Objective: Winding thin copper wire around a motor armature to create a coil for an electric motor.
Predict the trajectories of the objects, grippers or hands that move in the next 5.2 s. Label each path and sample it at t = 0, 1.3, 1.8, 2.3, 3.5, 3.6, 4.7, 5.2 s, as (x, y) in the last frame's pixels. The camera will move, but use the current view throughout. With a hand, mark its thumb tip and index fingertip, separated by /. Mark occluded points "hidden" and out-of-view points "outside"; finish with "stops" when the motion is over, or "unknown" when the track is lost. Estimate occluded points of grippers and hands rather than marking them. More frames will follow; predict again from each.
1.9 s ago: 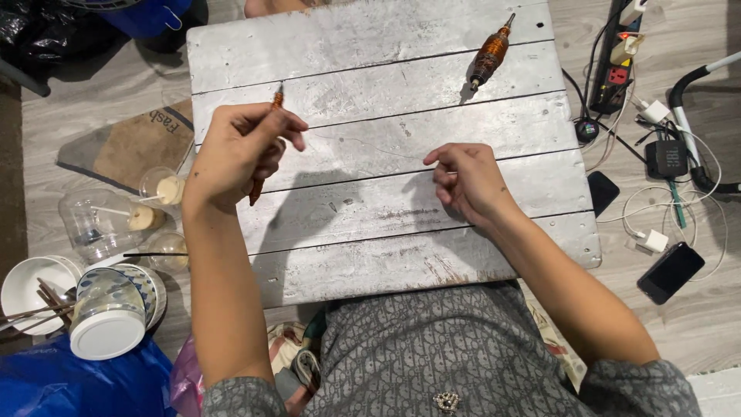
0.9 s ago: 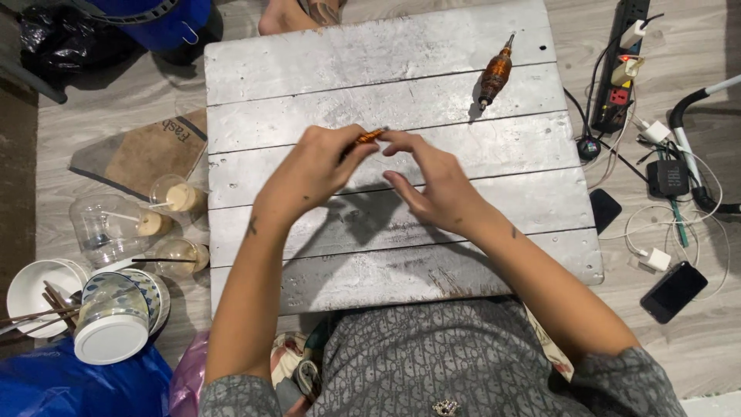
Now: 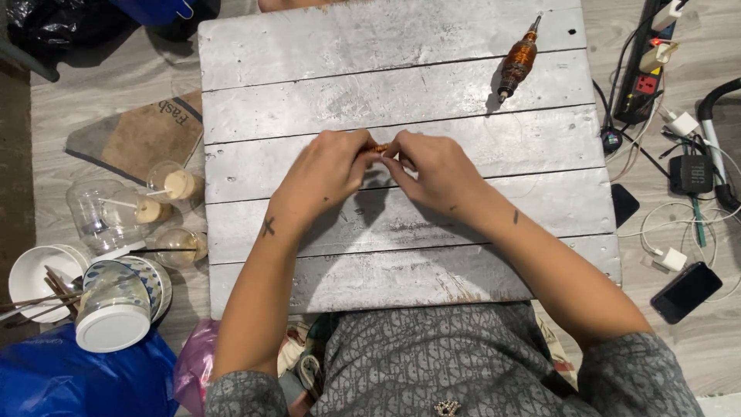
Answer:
thin copper-wound rod: (373, 151) (363, 148) (369, 151) (370, 156) (384, 142) (379, 134) (402, 123) (401, 109)
motor armature with copper windings: (519, 61) (519, 61) (519, 61) (519, 61) (519, 61) (519, 61) (519, 61) (506, 77)
left hand: (373, 152)/(368, 151) (369, 156)/(372, 154) (370, 157)/(368, 157) (371, 162)/(371, 160) (381, 149)/(379, 152) (379, 140)/(380, 148) (404, 129)/(395, 133) (417, 112)/(398, 122)
right hand: (384, 163)/(392, 157) (388, 180)/(391, 175) (388, 172)/(393, 167) (388, 170)/(393, 165) (396, 159)/(402, 154) (400, 154)/(405, 148) (417, 140)/(420, 134) (503, 82)/(500, 36)

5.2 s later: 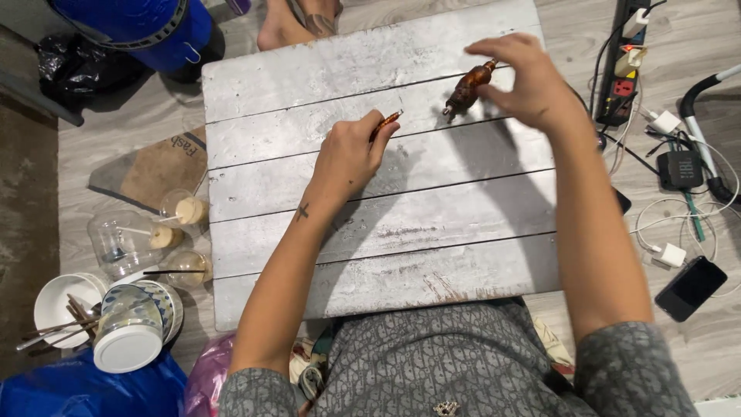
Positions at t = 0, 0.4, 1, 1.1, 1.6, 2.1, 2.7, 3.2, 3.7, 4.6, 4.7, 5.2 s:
thin copper-wound rod: (382, 124) (381, 123) (370, 127) (377, 134) (284, 48) (271, 90) (277, 52) (218, 19) (160, 26) (110, 53) (104, 56) (77, 70)
motor armature with copper windings: (470, 88) (474, 84) (476, 68) (474, 66) (447, 103) (454, 62) (441, 71) (431, 101) (425, 112) (471, 64) (472, 64) (467, 71)
left hand: (396, 124)/(381, 136) (394, 123)/(379, 134) (382, 128)/(368, 135) (392, 134)/(378, 139) (294, 42)/(298, 55) (281, 88)/(277, 110) (297, 52)/(291, 70) outside/(250, 30) outside/(179, 35) (31, 103)/(60, 93) (30, 104)/(60, 95) (98, 90)/(108, 92)
right hand: (475, 96)/(466, 57) (491, 96)/(468, 65) (483, 88)/(474, 58) (478, 86)/(472, 53) (457, 113)/(445, 74) (459, 88)/(447, 65) (450, 109)/(445, 63) (446, 118)/(436, 88) (451, 120)/(419, 80) (485, 85)/(478, 51) (492, 83)/(483, 48) (495, 82)/(481, 49)

